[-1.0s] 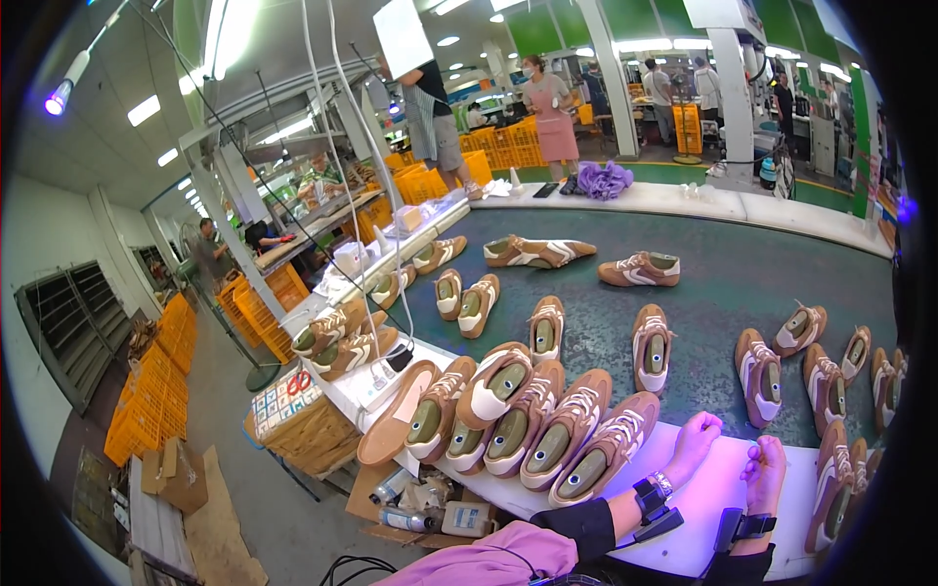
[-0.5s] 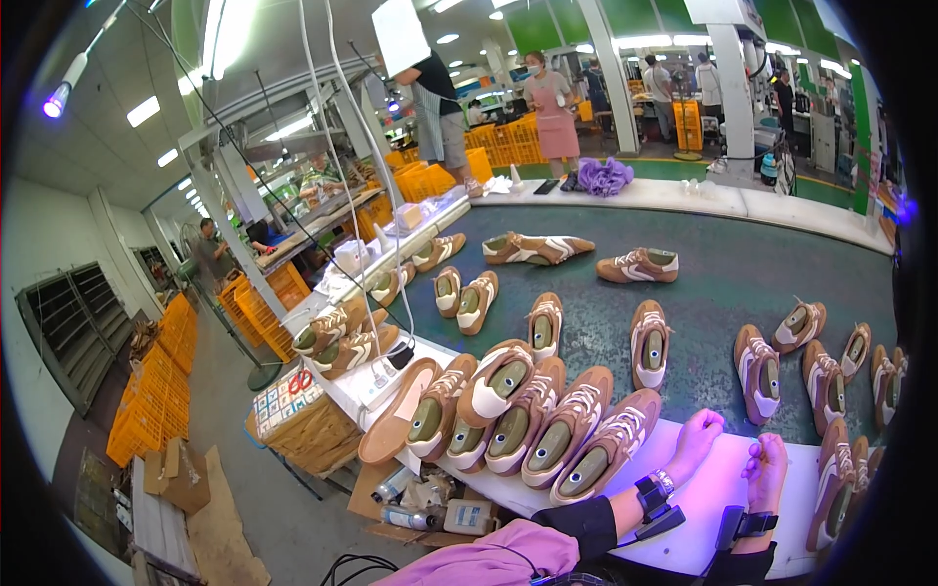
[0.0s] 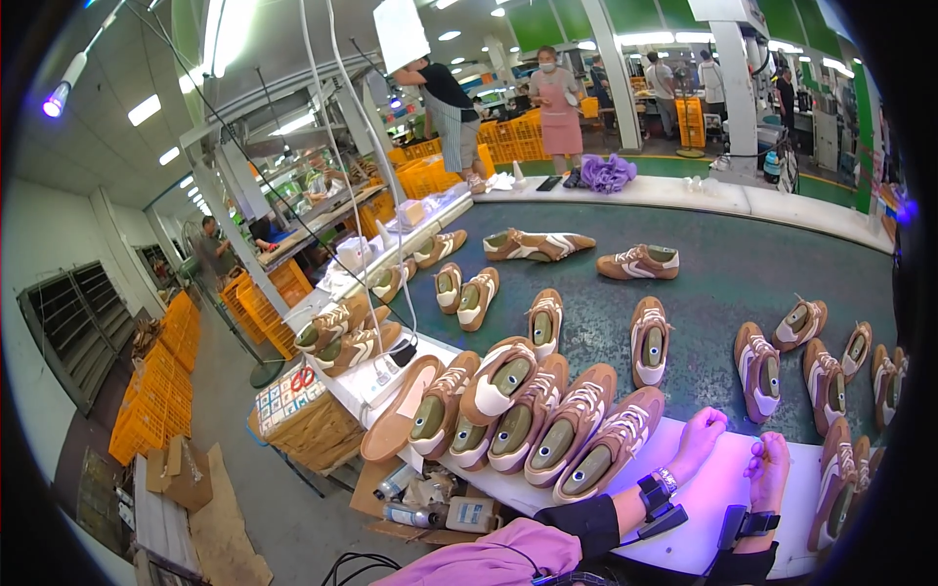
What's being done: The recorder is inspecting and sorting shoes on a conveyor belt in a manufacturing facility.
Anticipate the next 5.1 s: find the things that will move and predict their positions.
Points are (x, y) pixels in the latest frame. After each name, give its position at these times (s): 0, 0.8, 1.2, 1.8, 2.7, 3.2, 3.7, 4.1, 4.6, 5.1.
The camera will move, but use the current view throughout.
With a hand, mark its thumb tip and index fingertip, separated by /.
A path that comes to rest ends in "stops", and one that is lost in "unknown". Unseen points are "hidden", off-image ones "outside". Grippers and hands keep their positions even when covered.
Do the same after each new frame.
brown and white lace-up sneaker: (648, 341) (648, 341) (648, 341) (635, 335) (725, 393) (703, 398) (703, 399) (704, 401) (721, 420) (720, 428)
brown and white lace-up sneaker: (800, 322) (800, 322) (800, 322) (800, 322) (800, 322) (800, 322) (778, 318) (791, 305) (777, 422) (768, 434)
left hand: (722, 424)/(723, 421) (716, 418)/(718, 416) (702, 409)/(705, 401) (670, 391)/(671, 381) (698, 387)/(727, 385) (691, 394)/(713, 392) (714, 413)/(736, 413) (719, 414)/(741, 415) (717, 423)/(740, 421) (711, 435)/(734, 436)
right hand: (772, 436)/(769, 438) (774, 433)/(766, 432) (759, 423)/(748, 425) (644, 338)/(657, 347) (740, 426)/(738, 412) (778, 334)/(784, 327) (782, 316)/(786, 319) (818, 334)/(816, 335) (786, 473)/(804, 426) (791, 457)/(793, 419)

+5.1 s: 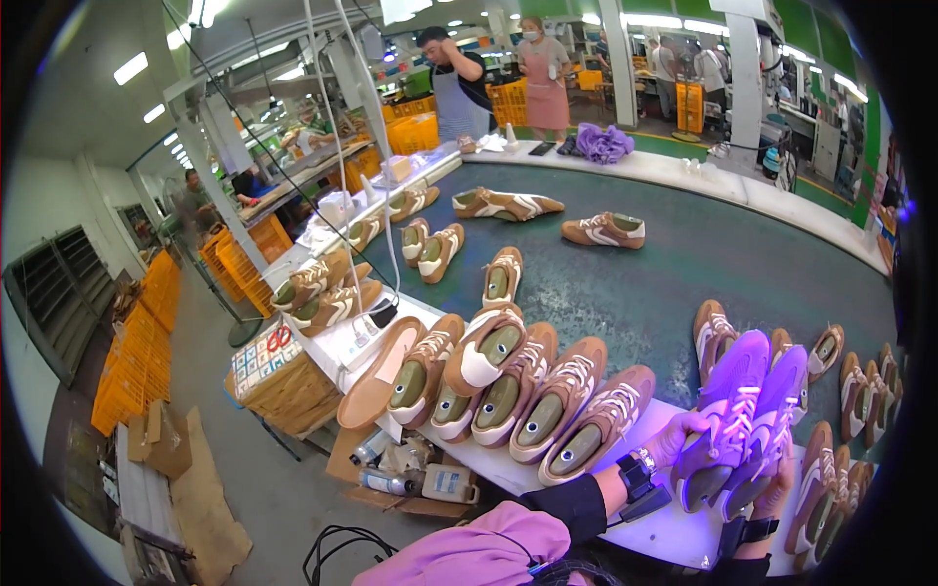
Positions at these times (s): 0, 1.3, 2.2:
brown and white lace-up sneaker: (723, 418) (684, 355) (688, 362)
brown and white lace-up sneaker: (768, 429) (802, 405) (787, 403)
left hand: (704, 423)/(727, 426) (652, 345)/(667, 335) (656, 352)/(669, 345)
right hand: (781, 454)/(784, 415) (810, 410)/(795, 386) (790, 407)/(773, 390)

